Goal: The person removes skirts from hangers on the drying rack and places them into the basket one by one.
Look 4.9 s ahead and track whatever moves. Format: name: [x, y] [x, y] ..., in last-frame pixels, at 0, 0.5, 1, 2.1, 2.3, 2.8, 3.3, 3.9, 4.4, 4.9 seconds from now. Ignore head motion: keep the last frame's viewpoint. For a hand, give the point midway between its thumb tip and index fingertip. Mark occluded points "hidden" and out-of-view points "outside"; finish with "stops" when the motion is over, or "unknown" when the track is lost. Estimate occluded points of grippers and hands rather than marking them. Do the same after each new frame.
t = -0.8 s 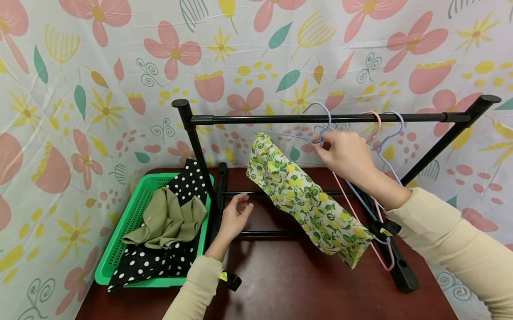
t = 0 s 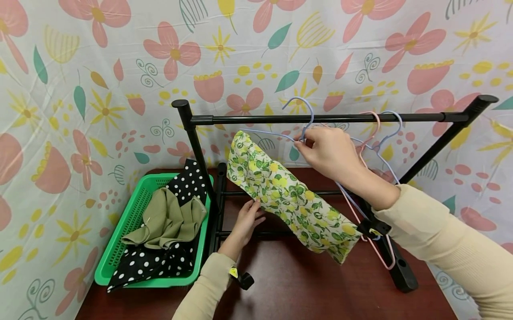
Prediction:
lemon-print skirt: [290, 197] [288, 197] [292, 195] [288, 198] [287, 198] [282, 196] [278, 191] [275, 187] stops
light blue wire hanger: [306, 159] [302, 159] [309, 156] [315, 158] [316, 158] [316, 158] [315, 158] [319, 157] stops
left hand: [265, 199] [272, 197] [272, 200] [262, 190] [261, 188] [259, 182] [254, 178] [242, 177] [236, 174] [229, 173]
right hand: [312, 149] [301, 144] [315, 144] [327, 146] [328, 146] [328, 147] [328, 146] [331, 145] [333, 145] [335, 145]

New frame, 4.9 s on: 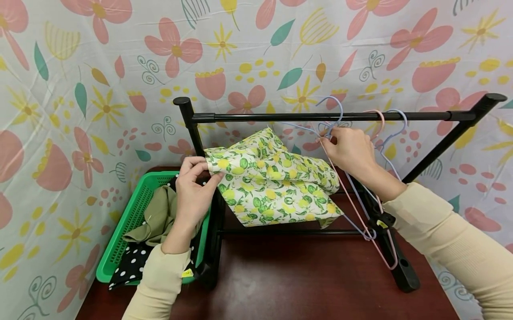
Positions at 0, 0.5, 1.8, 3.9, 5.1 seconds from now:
lemon-print skirt: [275, 183] [273, 182] [247, 176] [129, 185] [169, 214]
light blue wire hanger: [325, 156] [326, 157] [329, 157] [334, 161] [334, 161]
left hand: [229, 172] [228, 170] [184, 151] [89, 135] [156, 203]

